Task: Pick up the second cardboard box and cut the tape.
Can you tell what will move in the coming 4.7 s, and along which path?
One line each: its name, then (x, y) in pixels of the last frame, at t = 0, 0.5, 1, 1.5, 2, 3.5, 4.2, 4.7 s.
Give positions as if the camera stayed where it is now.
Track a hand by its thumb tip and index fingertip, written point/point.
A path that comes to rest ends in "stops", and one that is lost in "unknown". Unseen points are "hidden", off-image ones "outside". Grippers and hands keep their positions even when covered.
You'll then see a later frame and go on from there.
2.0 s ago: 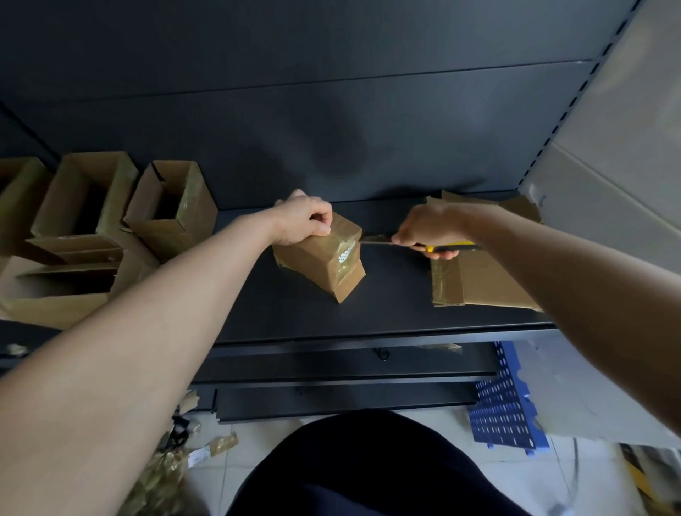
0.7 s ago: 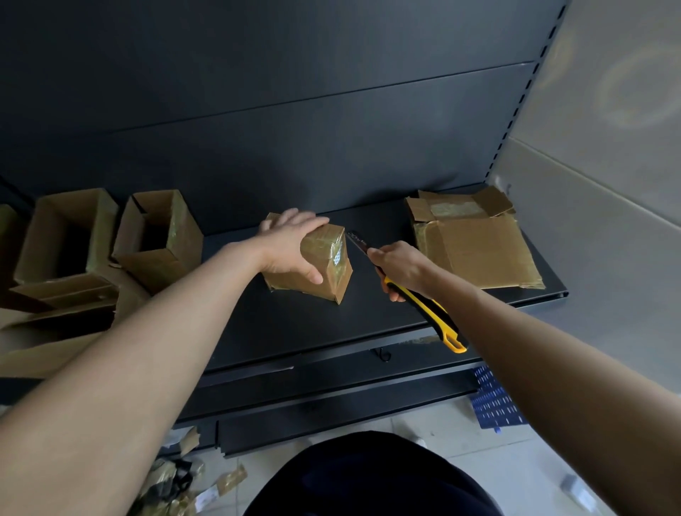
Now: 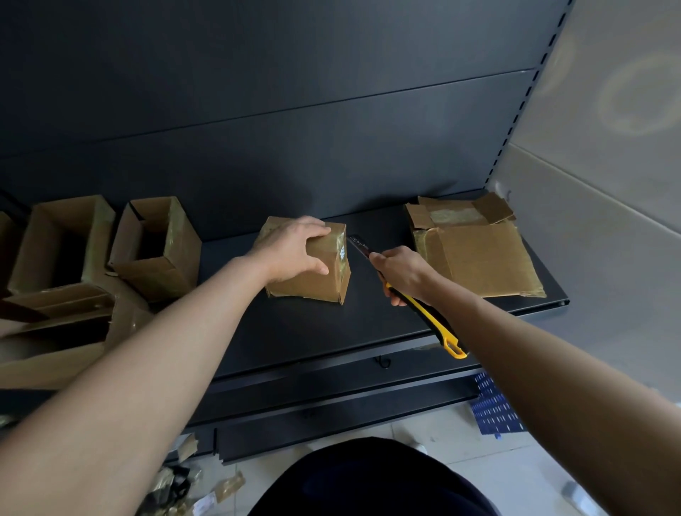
small taped cardboard box: (309, 262) (303, 262) (302, 261) (302, 263) (304, 273) (303, 271) (296, 272) (292, 270)
yellow and black utility knife: (413, 302) (408, 301) (404, 302) (411, 295) (401, 252) (410, 284) (398, 285) (375, 317)
left hand: (331, 271)/(329, 223) (332, 273)/(323, 238) (329, 261)/(322, 231) (321, 270)/(319, 241) (313, 276)/(317, 257) (303, 246)/(325, 237) (305, 279)/(300, 254) (308, 275)/(302, 248)
right hand: (374, 251)/(378, 271) (365, 254)/(372, 275) (363, 257)/(365, 274) (373, 252)/(374, 269) (362, 251)/(378, 264) (365, 265)/(372, 281) (357, 270)/(370, 284) (335, 284)/(345, 297)

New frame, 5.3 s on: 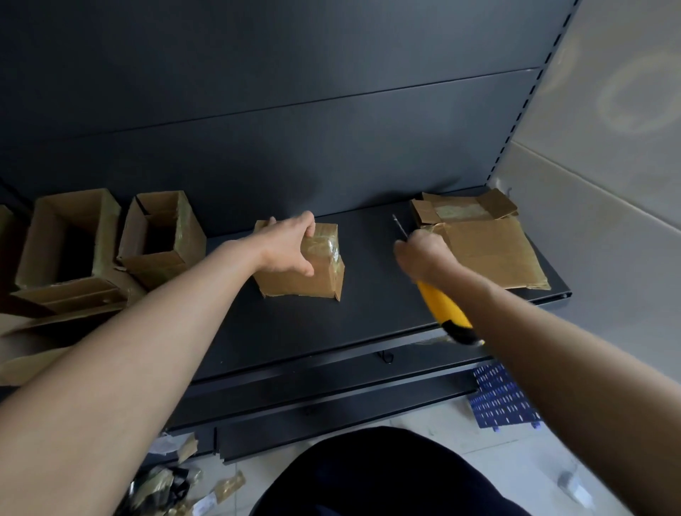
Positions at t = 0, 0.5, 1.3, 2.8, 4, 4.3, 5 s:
small taped cardboard box: (301, 262) (336, 252) (331, 255) (319, 262) (307, 257) (306, 252) (296, 251)
yellow and black utility knife: (432, 289) (391, 271) (404, 268) (393, 273) (413, 271) (423, 257) (397, 265)
left hand: (317, 270)/(310, 238) (312, 246)/(317, 248) (321, 250)/(329, 227) (332, 239)/(324, 235) (314, 218)/(299, 243) (303, 219)/(307, 224) (295, 236)/(306, 208)
right hand: (402, 242)/(406, 253) (345, 235)/(360, 235) (356, 238)/(364, 239) (373, 245)/(370, 257) (370, 256)/(383, 279) (372, 237)/(377, 267) (351, 239)/(366, 251)

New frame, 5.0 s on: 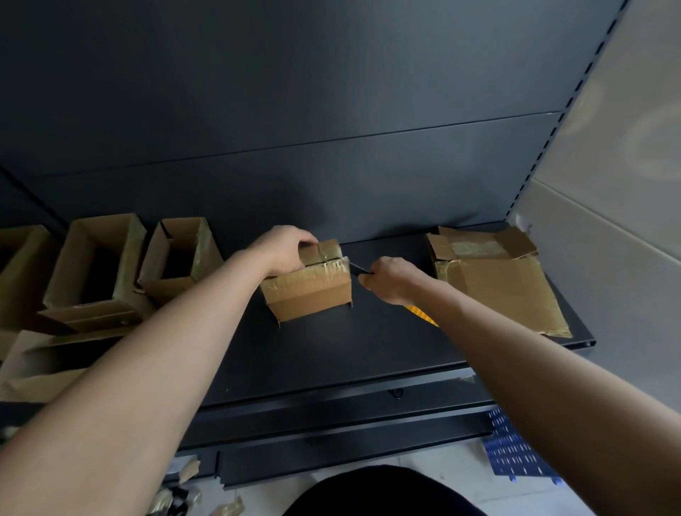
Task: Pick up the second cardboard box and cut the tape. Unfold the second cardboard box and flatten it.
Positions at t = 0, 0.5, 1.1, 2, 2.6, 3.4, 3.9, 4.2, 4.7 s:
small taped cardboard box: (308, 284) (310, 297) (293, 297) (311, 254) (315, 259) (453, 270) (437, 292) stops
yellow and black utility knife: (409, 304) (408, 300) (384, 322) (384, 323) (384, 323) (384, 323) (384, 323) (377, 327) (348, 309)
long taped cardboard box with flaps: (64, 364) (64, 364) (64, 364) (64, 364) (64, 364) (64, 364) (64, 364) (64, 364) (104, 376)
left hand: (307, 269)/(320, 241) (285, 262)/(289, 269) (275, 284)/(241, 261) (285, 242)/(270, 219) (258, 233)/(269, 205) (422, 283)/(408, 266) (340, 263)/(352, 257) (210, 308)/(202, 290) (130, 324)/(126, 318)
right hand: (363, 274)/(378, 287) (364, 278)/(373, 288) (358, 272)/(371, 285) (344, 247)/(344, 247) (362, 231)/(369, 246) (487, 262)/(491, 272) (377, 269)/(383, 263) (357, 317)/(365, 293) (332, 296)/(335, 292)

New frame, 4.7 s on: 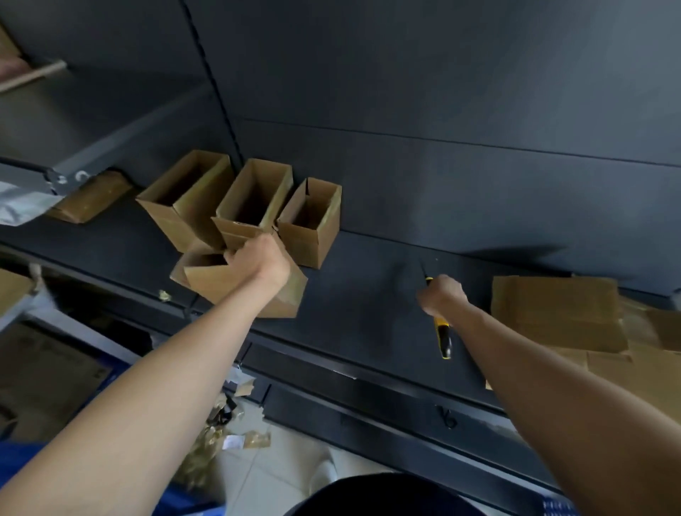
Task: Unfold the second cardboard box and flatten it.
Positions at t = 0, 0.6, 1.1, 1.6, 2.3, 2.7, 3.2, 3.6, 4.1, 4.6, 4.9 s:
yellow and black utility knife: (439, 316) (464, 292) (455, 288) (437, 272) (459, 276) (457, 282) (481, 296) (514, 315) (525, 297) (453, 320) (471, 310)
long taped cardboard box with flaps: (236, 281) (390, 274) (383, 296) (387, 300) (388, 304) (387, 305) (387, 306) (386, 304) (390, 299) (389, 304) (388, 308)
left hand: (267, 250)/(264, 244) (333, 249)/(336, 249) (386, 243)/(367, 236) (378, 281)/(375, 234) (378, 301)/(383, 246) (376, 303)/(384, 252) (375, 303)/(384, 251) (375, 303)/(384, 251) (382, 292)/(393, 247) (396, 272)/(367, 236) (414, 320)/(388, 247)
right hand: (429, 296)/(432, 295) (439, 239)/(440, 275) (414, 270)/(430, 273) (403, 254)/(435, 278) (421, 264)/(428, 271) (428, 275)/(424, 279) (447, 285)/(453, 289) (478, 309)/(475, 310) (483, 280)/(495, 278) (438, 268)/(431, 302) (453, 257)/(447, 294)

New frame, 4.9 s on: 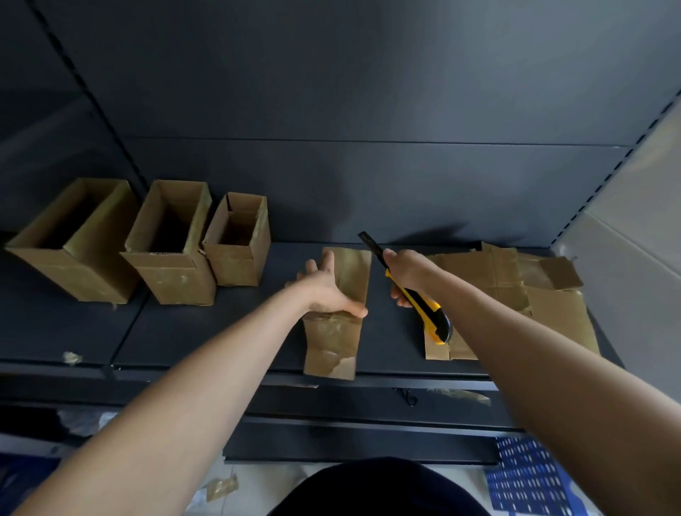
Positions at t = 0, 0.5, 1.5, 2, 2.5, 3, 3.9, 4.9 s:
yellow and black utility knife: (413, 291) (409, 270) (428, 254) (483, 256) (435, 253) (432, 254) (503, 275) (401, 299)
long taped cardboard box with flaps: (337, 309) (347, 297) (348, 299) (351, 296) (348, 297) (350, 297) (331, 292) (336, 297)
left hand: (365, 314)/(326, 249) (327, 312)/(339, 258) (324, 313)/(342, 263) (324, 308)/(344, 261) (324, 308)/(342, 260) (322, 310)/(344, 263) (297, 287)/(330, 256) (356, 307)/(351, 287)
right hand: (387, 247)/(389, 282) (377, 267)/(401, 274) (383, 262)/(411, 267) (426, 261)/(450, 248) (384, 262)/(410, 259) (385, 265)/(413, 264) (459, 269)/(487, 279) (377, 260)/(375, 282)

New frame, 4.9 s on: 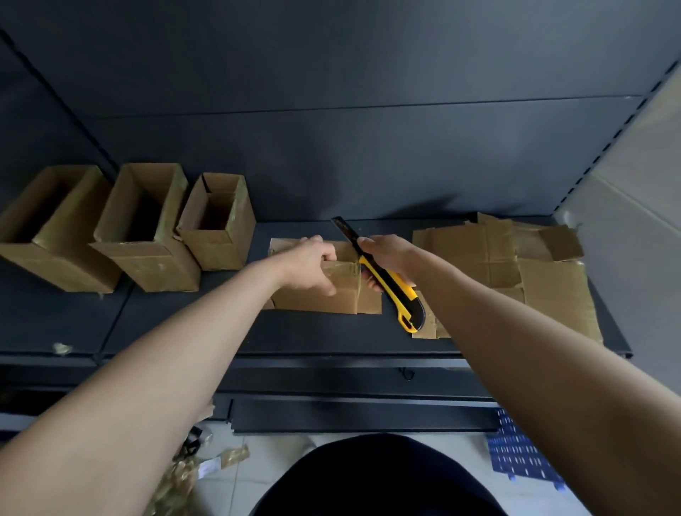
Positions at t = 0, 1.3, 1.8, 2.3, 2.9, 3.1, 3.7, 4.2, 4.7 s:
yellow and black utility knife: (385, 279) (410, 276) (399, 269) (401, 294) (426, 286) (424, 286) (426, 284) (425, 279) (420, 279)
long taped cardboard box with flaps: (317, 279) (320, 283) (324, 284) (321, 281) (314, 271) (311, 273) (304, 275) stops
left hand: (338, 288)/(332, 268) (320, 281)/(321, 277) (323, 281)/(325, 276) (323, 271)/(324, 270) (317, 245)/(327, 254) (312, 242)/(326, 254) (283, 245)/(303, 258) (305, 252)/(316, 233) (309, 245)/(310, 237)
right hand: (359, 238)/(358, 261) (373, 267)/(396, 283) (347, 275)/(378, 283) (362, 289)/(391, 301) (385, 279)/(402, 292) (385, 281)/(404, 284) (377, 276)/(397, 287) (376, 264)/(394, 274) (374, 264)/(391, 276)

